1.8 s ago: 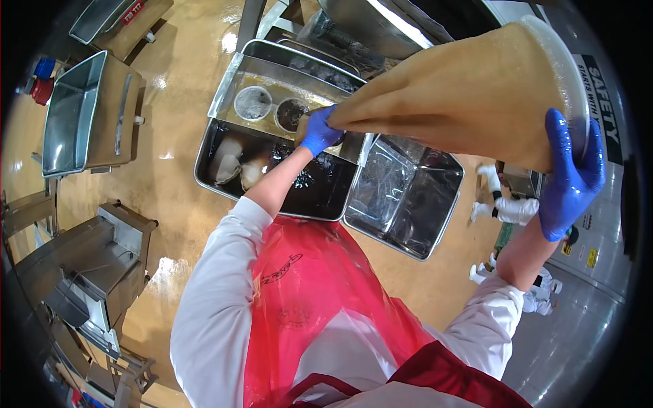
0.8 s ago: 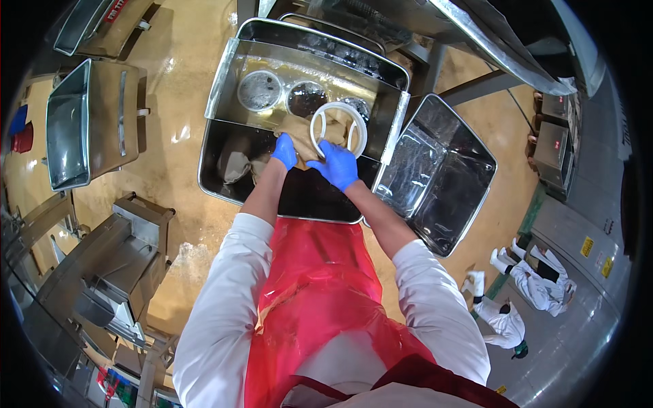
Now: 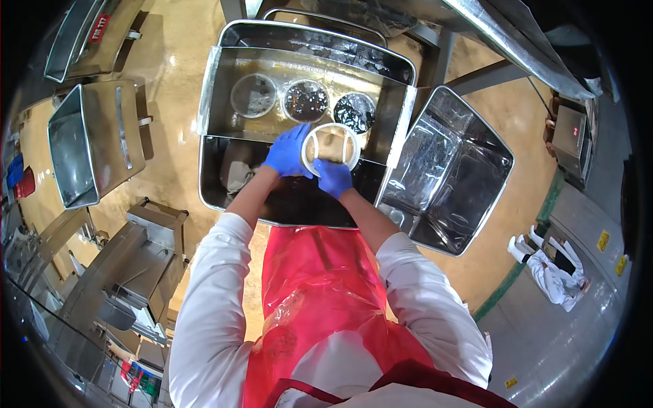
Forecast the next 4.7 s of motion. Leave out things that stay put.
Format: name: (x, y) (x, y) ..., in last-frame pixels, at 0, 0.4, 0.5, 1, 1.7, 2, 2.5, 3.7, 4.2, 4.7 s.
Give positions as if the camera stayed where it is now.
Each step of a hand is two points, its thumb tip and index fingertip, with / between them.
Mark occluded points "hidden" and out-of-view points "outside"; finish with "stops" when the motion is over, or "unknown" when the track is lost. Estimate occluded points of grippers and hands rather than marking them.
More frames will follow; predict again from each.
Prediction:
tan filter bag with white ring: (324, 149) (325, 154) (326, 155) (332, 150) (332, 155) (333, 156) (332, 148) (502, 216) (458, 155) (443, 142)
left hand: (315, 170)/(309, 126) (312, 161)/(307, 141) (311, 158)/(306, 144) (310, 151)/(306, 142) (320, 164)/(322, 136) (317, 157)/(315, 140) (315, 156)/(314, 140) (474, 203)/(473, 192) (465, 155)/(466, 133) (339, 185)/(334, 170)
right hand: (322, 173)/(319, 167) (323, 174)/(318, 169) (322, 174)/(317, 168) (327, 168)/(332, 161) (330, 161)/(338, 149) (331, 162)/(336, 152) (328, 163)/(335, 149) (547, 279)/(549, 274) (513, 196)/(516, 192) (483, 164)/(494, 159)

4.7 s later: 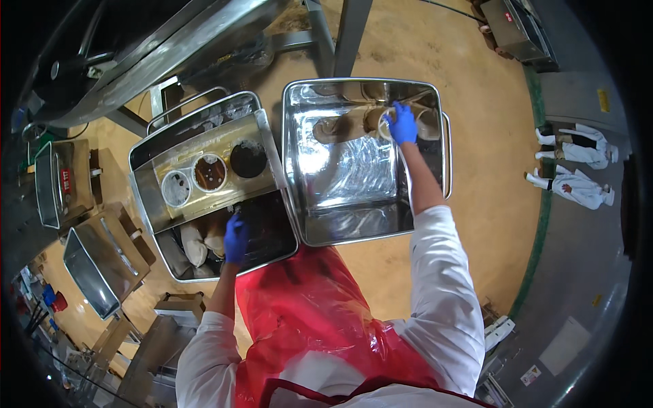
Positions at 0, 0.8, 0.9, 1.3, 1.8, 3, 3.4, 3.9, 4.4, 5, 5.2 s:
tan filter bag with white ring: (209, 172) (209, 172) (209, 172) (205, 172) (191, 186) (186, 224) (174, 231) (116, 209) (172, 149) (186, 148) (194, 148)
left hand: (246, 226)/(238, 217) (201, 263)/(211, 273) (202, 265)/(211, 274) (204, 266)/(212, 274) (205, 265)/(212, 272) (216, 214)/(197, 201) (200, 209)/(192, 204) (151, 179)/(145, 164) (172, 154)/(178, 143) (178, 159)/(185, 148) (188, 158)/(195, 149)
right hand: (384, 118)/(395, 105) (210, 197)/(215, 187) (208, 190)/(216, 182) (196, 185)/(202, 182) (204, 208)/(209, 204) (171, 288)/(168, 289) (157, 335)/(151, 326) unknown

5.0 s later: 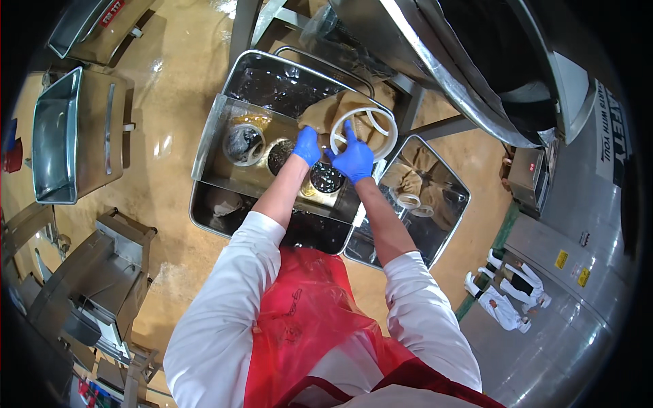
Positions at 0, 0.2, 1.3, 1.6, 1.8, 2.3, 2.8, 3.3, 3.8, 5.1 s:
tan filter bag with white ring: (345, 120) (342, 122) (343, 134) (346, 134) (346, 134) (345, 134) (348, 132) (373, 139) (448, 180) (423, 235)
left hand: (318, 115)/(328, 112) (316, 119)/(325, 117) (327, 141)/(317, 116) (331, 155)/(337, 116) (331, 146)/(334, 119) (326, 140)/(330, 121) (329, 140)/(328, 120) (332, 146)/(329, 117) (348, 150)/(347, 119) (379, 210)/(375, 197)
right hand: (328, 152)/(350, 122) (326, 153)/(346, 126) (331, 157)/(344, 141) (330, 151)/(344, 136) (330, 149)/(343, 134) (328, 147)/(340, 134) (333, 146)/(342, 135) (380, 175)/(385, 168) (483, 270)/(495, 258) (444, 264)/(448, 265)

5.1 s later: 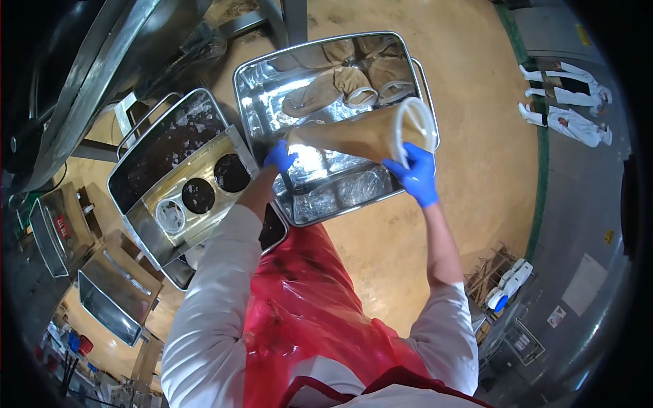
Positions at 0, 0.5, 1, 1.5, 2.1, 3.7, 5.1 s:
tan filter bag with white ring: (362, 137) (335, 131) (307, 143) stops
tan filter bag with white ring: (170, 215) (170, 215) (170, 215) (170, 215) (155, 236) (100, 269) (168, 168)
left hand: (299, 153)/(288, 145) (258, 182)/(262, 178) (219, 214)/(222, 209) (194, 275)/(189, 274) (194, 276)/(188, 274) (127, 197)/(127, 195) (161, 179)/(158, 176)
right hand: (386, 165)/(396, 159) (355, 152)/(361, 136) (263, 161)/(264, 152) (186, 231)/(182, 224) (175, 248)/(177, 235) (116, 375)/(111, 374) (176, 184)/(170, 157)

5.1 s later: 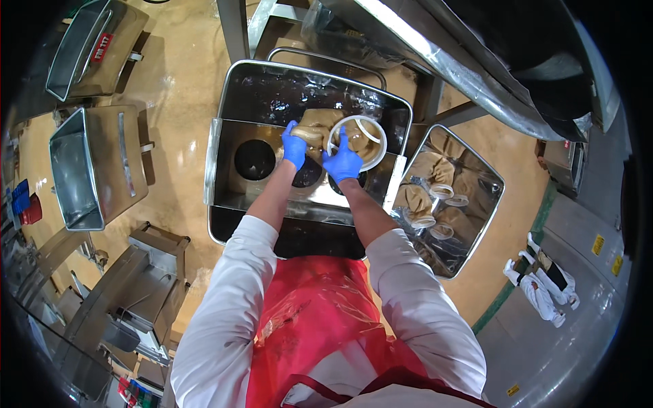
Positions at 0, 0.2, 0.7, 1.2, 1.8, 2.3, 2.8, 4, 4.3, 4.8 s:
tan filter bag with white ring: (335, 135) (332, 138) (341, 142) (339, 143) (339, 147) (337, 136) (445, 205) (398, 231) (389, 219) (401, 215)
left hand: (304, 129)/(303, 122) (300, 141)/(299, 119) (325, 156)/(329, 118) (325, 145)/(324, 124) (327, 144)/(320, 130) (325, 142)/(324, 126) (412, 185)/(424, 178) (390, 223)/(391, 212) (312, 201)/(310, 192) (218, 162)/(202, 153)
right hand: (323, 152)/(344, 127) (325, 157)/(341, 133) (326, 156)/(339, 135) (323, 154)/(337, 135) (323, 152)/(336, 134) (334, 158)/(347, 142) (486, 297)/(488, 295) (420, 254)/(424, 254) (412, 224)/(420, 220) (378, 190)/(388, 190)

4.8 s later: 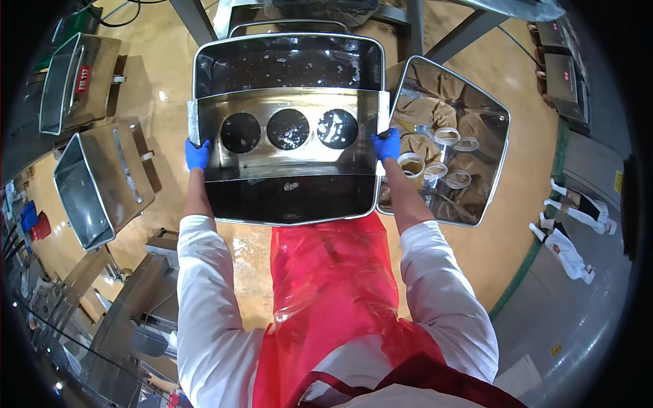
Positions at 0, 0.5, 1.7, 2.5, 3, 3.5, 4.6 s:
steel tray with three round holes: (288, 131) (291, 143) (426, 140) (440, 151) (441, 151) (431, 147) (445, 156)
left hand: (207, 140)/(191, 136) (199, 146)/(191, 149) (414, 64)/(403, 54) (489, 97)/(486, 83) (482, 109)/(486, 99) (443, 184)/(437, 175) (422, 128)/(426, 124)
right hand: (374, 135)/(385, 134) (388, 152)/(392, 146) (466, 223)/(468, 221) (443, 227)/(442, 226) (439, 223)/(436, 224) (446, 241)/(441, 249) (432, 187)/(430, 184)

